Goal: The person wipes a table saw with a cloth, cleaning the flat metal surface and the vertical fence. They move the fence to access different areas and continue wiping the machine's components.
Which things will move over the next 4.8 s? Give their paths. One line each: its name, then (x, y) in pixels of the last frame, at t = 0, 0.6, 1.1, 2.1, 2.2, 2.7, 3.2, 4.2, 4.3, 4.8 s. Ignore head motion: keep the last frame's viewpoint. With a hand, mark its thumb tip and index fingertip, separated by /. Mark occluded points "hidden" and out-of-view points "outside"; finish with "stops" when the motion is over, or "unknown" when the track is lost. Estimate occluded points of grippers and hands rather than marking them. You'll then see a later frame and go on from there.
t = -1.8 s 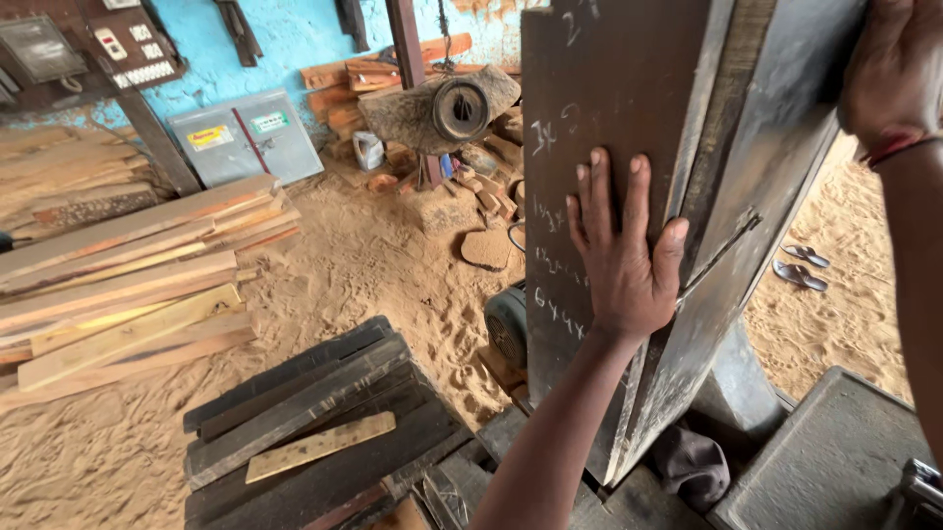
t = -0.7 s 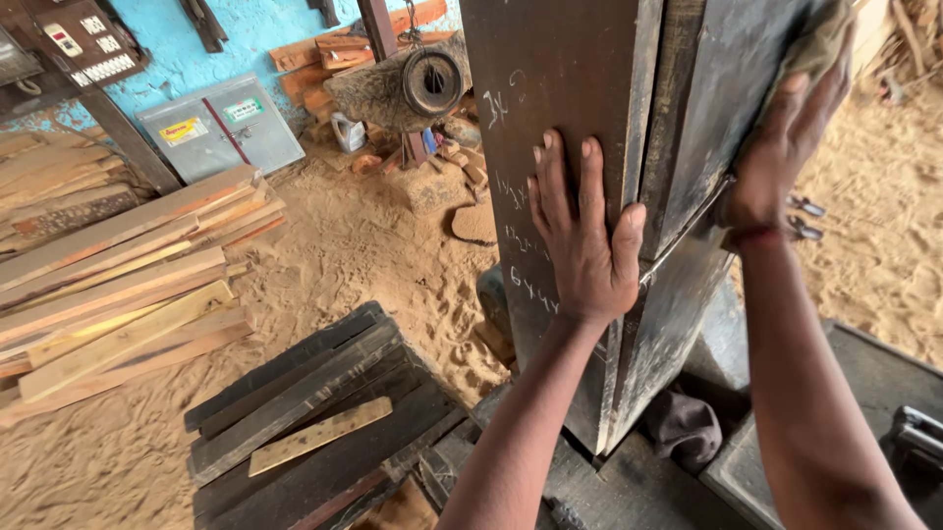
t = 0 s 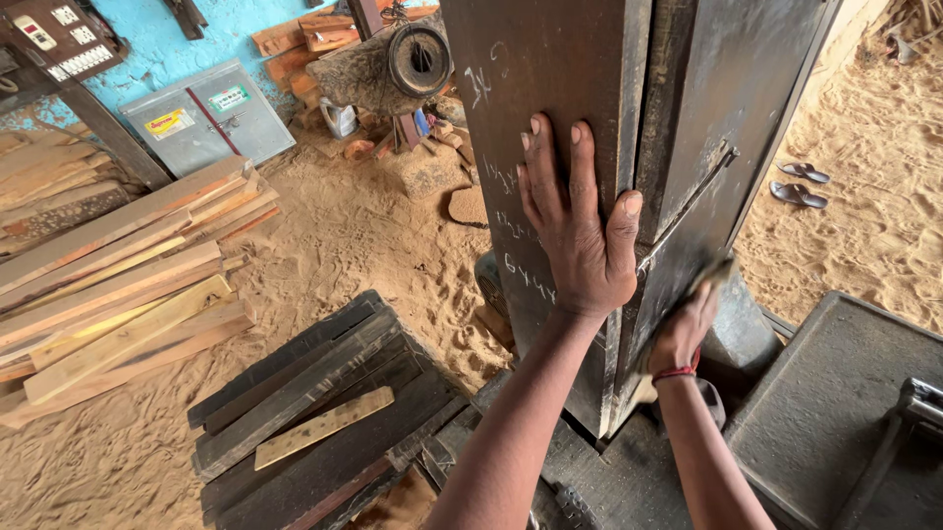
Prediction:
olive wiping cloth: (700, 294) (688, 229) (703, 207) (711, 178) (715, 163) (724, 172) (737, 113) (768, 149) (755, 172) (678, 327)
metal latch hook rod: (685, 206) (685, 206) (685, 206) (677, 384) (677, 399) hidden hidden (705, 300) (691, 299) (650, 283)
left hand: (629, 199)/(577, 139) (627, 201)/(576, 140) (633, 205)/(581, 143) (678, 223)/(585, 142) (676, 221)/(588, 139) (657, 205)/(603, 136) (662, 197)/(603, 129) (685, 216)/(596, 137) (683, 219)/(596, 139) (681, 273)/(609, 207)
right hand: (718, 277)/(735, 256) (703, 224)/(720, 185) (721, 209)/(718, 181) (704, 212)/(717, 147) (710, 197)/(722, 127) (713, 195)/(740, 135) (747, 129)/(758, 75) (761, 176)/(787, 147) (747, 209)/(774, 180) (690, 320)/(698, 303)

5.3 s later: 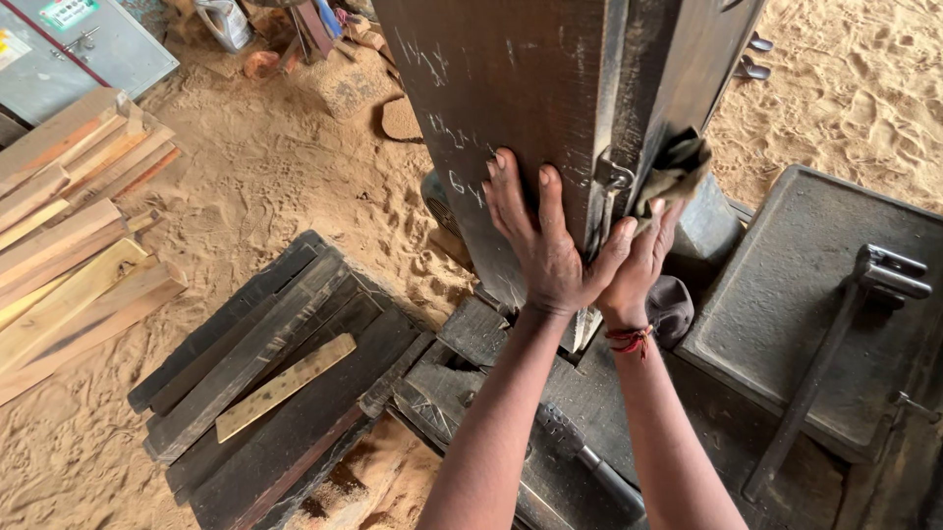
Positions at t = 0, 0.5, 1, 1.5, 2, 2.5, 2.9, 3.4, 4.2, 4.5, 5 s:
olive wiping cloth: (670, 177) (622, 287) (683, 211) (626, 304) (699, 129) (515, 341) (390, 165) outside outside (448, 173) (398, 193)
dark hinged guard panel with chalk marks: (513, 103) (513, 103) (513, 103) (513, 103) (513, 103) (513, 103) (492, 60) (503, 87) (512, 62) (504, 36) (515, 80)
left hand: (628, 223)/(546, 167) (627, 229)/(546, 182) (627, 231)/(548, 188) (635, 223)/(555, 175) (591, 283)/(544, 206) (506, 360)/(515, 318) (414, 206)/(393, 144) outside outside (513, 178)/(463, 102) (437, 199)/(396, 161)
right hand: (649, 218)/(674, 187) (635, 257)/(641, 251) (680, 215)/(677, 202) (626, 278)/(616, 263) (671, 170)/(694, 127) (539, 342)/(524, 330) (458, 87)/outside outside (602, 13)/outside outside outside

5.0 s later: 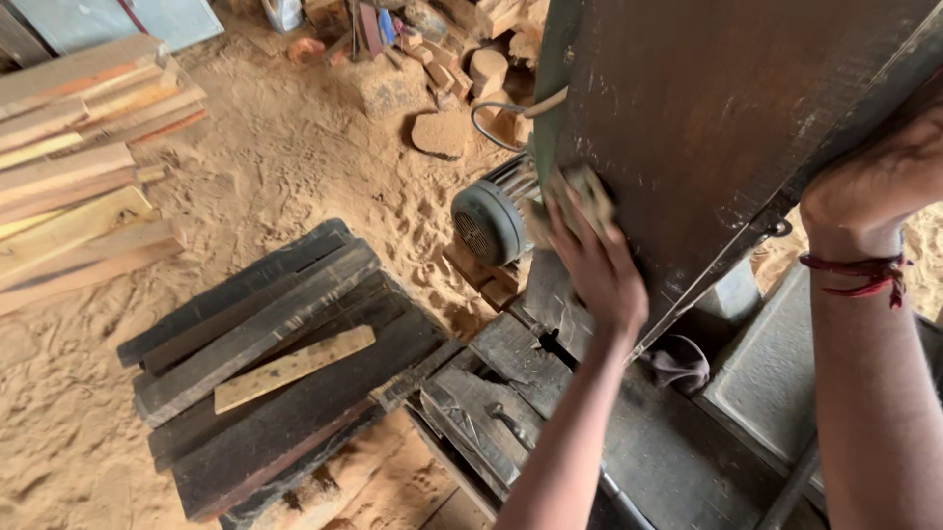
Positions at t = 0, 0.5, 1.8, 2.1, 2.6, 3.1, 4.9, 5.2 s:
olive wiping cloth: (575, 206) (598, 162) (580, 237) (573, 314) (663, 412) outside (690, 440) (679, 438)
dark hinged guard panel with chalk marks: (693, 132) (693, 119) (657, 167) (652, 182) (623, 228) (623, 228) (601, 231) (598, 234)
dark rasp-like tool with handle: (617, 482) (617, 482) (617, 482) (617, 482) (617, 482) (598, 453) (657, 277) (657, 277)
dark purple-grey cap: (676, 362) (676, 362) (676, 362) (676, 362) (676, 362) (676, 362) (836, 307) (858, 308)
left hand: (616, 220)/(578, 177) (633, 207)/(603, 155) (596, 260)/(561, 227) (571, 310)/(547, 308) (630, 372)/(622, 353) (591, 477)/(619, 455) (671, 289)/(649, 282) (672, 287)/(655, 277)
right hand: (924, 93)/outside (895, 98)/(913, 11) (647, 323)/(661, 297) (641, 311)/(660, 281) (668, 349)/(664, 321) (722, 513)/(753, 493) (883, 337)/(899, 333) (661, 437)/(686, 411)

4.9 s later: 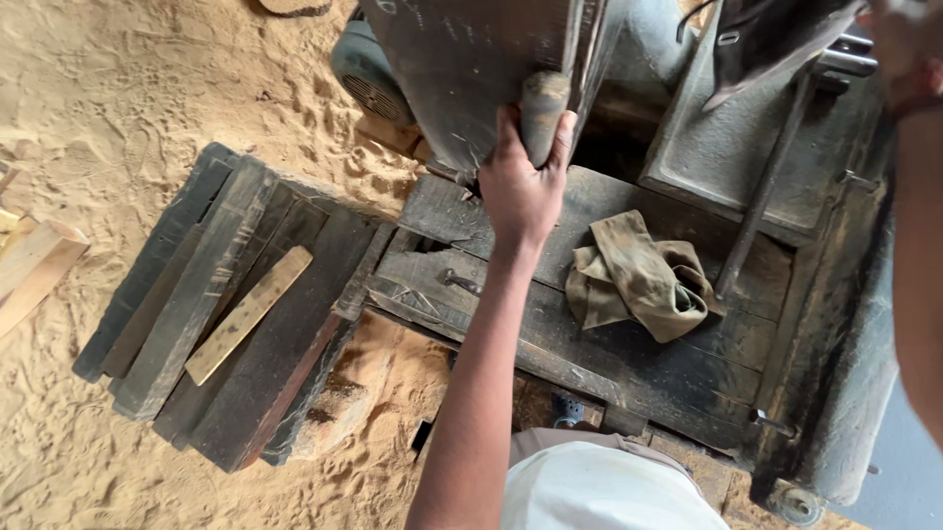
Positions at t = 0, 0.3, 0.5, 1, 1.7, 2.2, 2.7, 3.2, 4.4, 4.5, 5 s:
olive wiping cloth: (638, 277) (627, 279) (630, 287) (586, 204) (516, 219) (494, 233) (433, 218) (512, 236) (637, 284) (652, 278) (767, 147)
dark hinged guard panel with chalk marks: (471, 74) (471, 80) (475, 75) (479, 47) (448, 27) (437, 44) (453, 68) (437, 62) outside stops
dark rasp-like tool with handle: (542, 110) (544, 112) (537, 102) (423, 81) (401, 74) (404, 55) (434, 87) (421, 83) (578, 257) (577, 257) (611, 230)
dark purple-grey cap: (774, 37) (787, 18) stops
left hand: (565, 117)/(541, 117) (565, 114)/(545, 109) (566, 115)/(555, 103) (474, 99)/(452, 75) (452, 90)/(444, 78) (451, 77)/(451, 84) (463, 111)/(440, 133) (450, 103)/(441, 116) (601, 269)/(603, 243) (608, 266)/(615, 236) (664, 245)/(660, 219)
right hand: (841, 42)/(859, 27) (629, 261)/(647, 224) (590, 299)/(613, 258) (568, 211)/(583, 174) (532, 250)/(552, 209) (507, 262)/(534, 225) (415, 243)/(425, 214) (530, 280)/(548, 245) (615, 334)/(633, 292) (643, 330)/(656, 291) (740, 186)/(768, 148)

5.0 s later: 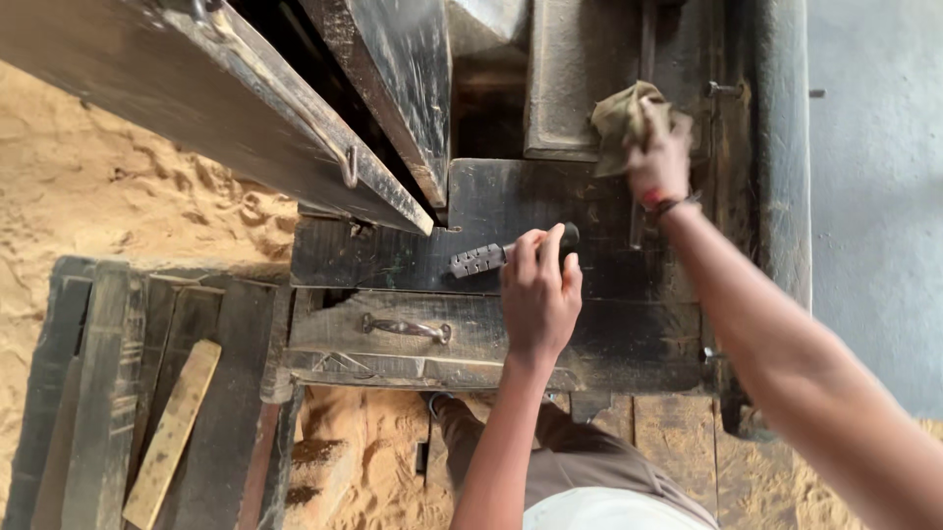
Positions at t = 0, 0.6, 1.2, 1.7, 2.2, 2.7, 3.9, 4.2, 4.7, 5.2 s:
olive wiping cloth: (631, 125) (604, 163) (642, 123) (570, 215) (629, 200) (645, 230) (616, 291) (621, 303) (626, 264) (623, 308)
dark hinged guard panel with chalk marks: (169, 103) (83, 71) (121, 67) (133, 70) (161, 80) (159, 111) stops
dark rasp-like tool with handle: (513, 252) (495, 257) (495, 257) (495, 257) (495, 257) (495, 257) (495, 257) (495, 257) (486, 243) (484, 228)
long metal wrench: (647, 66) (635, 50) (556, 164) stops
left hand: (569, 252)/(556, 226) (413, 119)/(332, 88) (396, 112)/(350, 81) (401, 111)/(358, 80) (404, 127)/(358, 80) (450, 203)/(417, 178) (423, 302)/(407, 266) (448, 308)/(440, 261) (484, 295)/(472, 248) (483, 289)/(470, 237)
right hand: (637, 143)/(649, 97) (607, 187)/(631, 134) (655, 145)/(650, 97) (534, 231)/(538, 212) (624, 213)/(633, 191) (646, 250)/(668, 226) (611, 306)/(630, 278) (622, 331)/(645, 310) (649, 296)/(654, 270) (625, 325)/(656, 302)

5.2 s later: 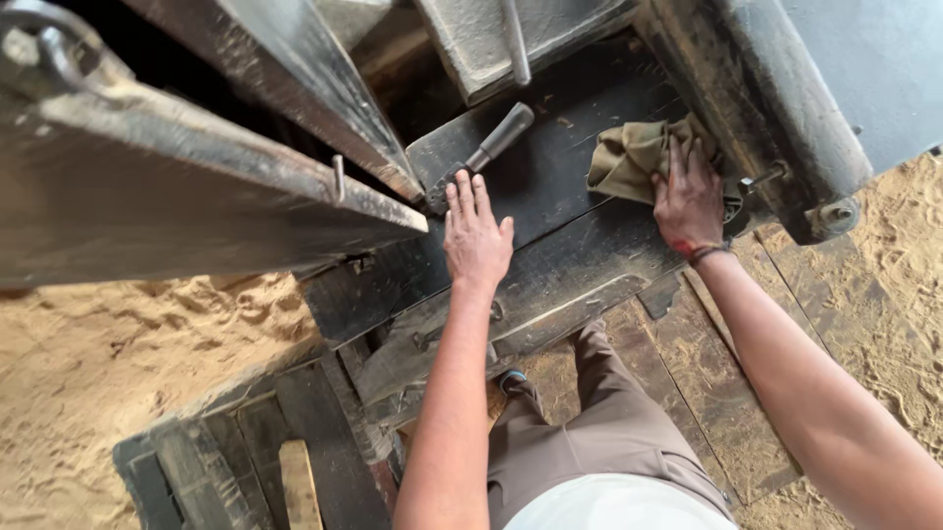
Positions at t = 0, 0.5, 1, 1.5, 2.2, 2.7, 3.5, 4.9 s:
olive wiping cloth: (648, 162) (614, 237) (609, 242) (512, 311) (535, 301) (638, 164) (418, 297) (374, 320)
left hand: (510, 217)/(471, 174) (529, 217)/(485, 179) (482, 286)/(469, 262) (439, 332)/(426, 314) (508, 371)/(475, 316) (509, 367)/(479, 316) (447, 399)/(352, 382) (344, 404)/(336, 403)
right hand: (658, 177)/(677, 138) (629, 261)/(624, 242) (631, 254)/(618, 231) (510, 326)/(507, 308) (545, 311)/(538, 296) (618, 161)/(618, 144) (418, 323)/(387, 305) (428, 341)/(404, 357)

